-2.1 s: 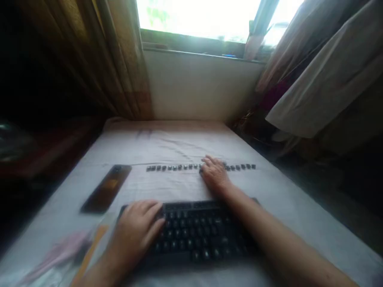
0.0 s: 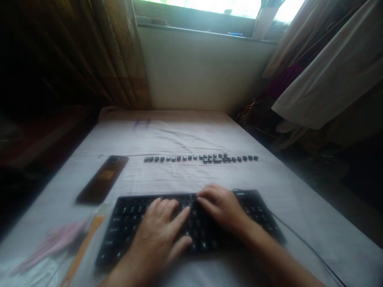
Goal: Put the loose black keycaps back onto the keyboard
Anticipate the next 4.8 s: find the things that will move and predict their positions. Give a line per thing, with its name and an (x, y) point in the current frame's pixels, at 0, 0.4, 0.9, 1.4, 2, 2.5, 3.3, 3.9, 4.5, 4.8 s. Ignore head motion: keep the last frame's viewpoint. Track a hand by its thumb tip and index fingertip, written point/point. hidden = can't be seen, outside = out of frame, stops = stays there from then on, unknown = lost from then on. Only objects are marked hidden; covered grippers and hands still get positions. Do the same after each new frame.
small black keycap: (194, 199) (192, 204) (191, 205) (189, 207) hidden hidden hidden hidden hidden hidden
small black keycap: (205, 161) (205, 161) (205, 161) (205, 161) (205, 161) (204, 162) (199, 206) stops
left hand: (185, 233)/(189, 209) (189, 232)/(189, 209) (190, 233)/(190, 210) (183, 230)/(189, 209) (173, 203)/(176, 195) (169, 204)/(172, 197) (195, 228)/(199, 214) (196, 227)/(198, 210) stops
right hand: (199, 198)/(196, 201) (193, 200)/(197, 205) (193, 200)/(197, 206) (223, 179)/(224, 185) (215, 160)/(209, 159) (207, 163)/(204, 163) (204, 209)/(201, 207) (202, 209)/(197, 206) stops

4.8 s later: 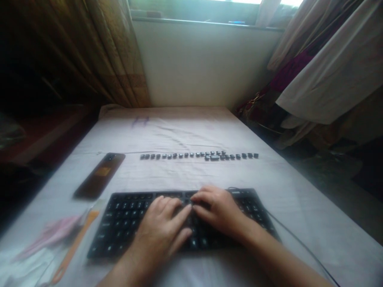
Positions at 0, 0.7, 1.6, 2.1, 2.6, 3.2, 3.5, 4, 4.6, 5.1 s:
small black keycap: (207, 159) (207, 159) (207, 159) (207, 159) (207, 159) (207, 159) (207, 157) (205, 167) (201, 189) (198, 202)
right hand: (196, 205)/(191, 204) (195, 205)/(190, 203) (202, 203)/(192, 200) (199, 205)/(193, 204) (198, 204)/(192, 204) (214, 157)/(209, 158) (211, 159)/(207, 159) (207, 167)/(205, 170) (205, 193)/(200, 188) (200, 206)/(196, 202)

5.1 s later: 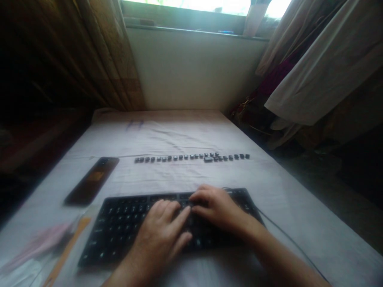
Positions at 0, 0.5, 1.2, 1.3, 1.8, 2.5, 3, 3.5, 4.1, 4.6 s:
right hand: (194, 208)/(189, 204) (193, 207)/(187, 203) (199, 206)/(190, 201) (199, 207)/(191, 203) (199, 206)/(191, 204) (199, 207)/(191, 204) (198, 207)/(191, 204) (198, 207)/(190, 206) (216, 167)/(209, 167) (210, 160)/(209, 161)

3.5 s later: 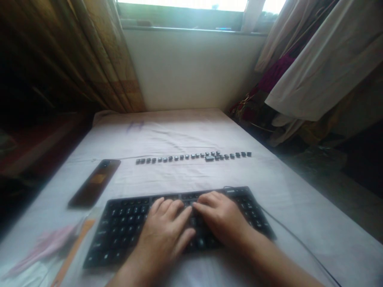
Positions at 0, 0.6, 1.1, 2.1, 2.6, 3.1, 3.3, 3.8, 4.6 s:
wide black keycap: (209, 159) (209, 159) (209, 158) (205, 200) (204, 203) stops
left hand: (192, 226)/(193, 212) (189, 225)/(190, 209) (189, 225)/(191, 208) (189, 226)/(192, 209) (201, 226)/(200, 207) (202, 226)/(202, 208) stops
right hand: (200, 207)/(192, 206) (217, 166)/(210, 167) (211, 160)/(210, 160) (207, 206)/(205, 201) (205, 207)/(202, 203) (207, 204)/(201, 201) (207, 203)/(202, 203) stops

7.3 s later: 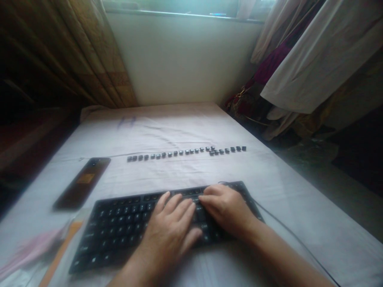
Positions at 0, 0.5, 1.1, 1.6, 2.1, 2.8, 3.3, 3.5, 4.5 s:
small black keycap: (212, 153) (212, 153) (212, 153) (212, 152) (212, 160) (215, 192) (211, 195) stops
left hand: (197, 225)/(197, 205) (196, 225)/(198, 206) (181, 213)/(182, 198) (178, 213)/(178, 197) (178, 212)/(178, 196) (185, 216)/(189, 199) (206, 221)/(206, 204) (206, 221)/(208, 204) (208, 220)/(207, 199)
right hand: (203, 199)/(201, 205) (217, 184)/(213, 187) (221, 158)/(215, 159) (213, 153)/(211, 154) (215, 159)/(211, 158) (217, 196)/(213, 193) (213, 199)/(208, 198) (212, 198)/(206, 197) (212, 196)/(204, 195)

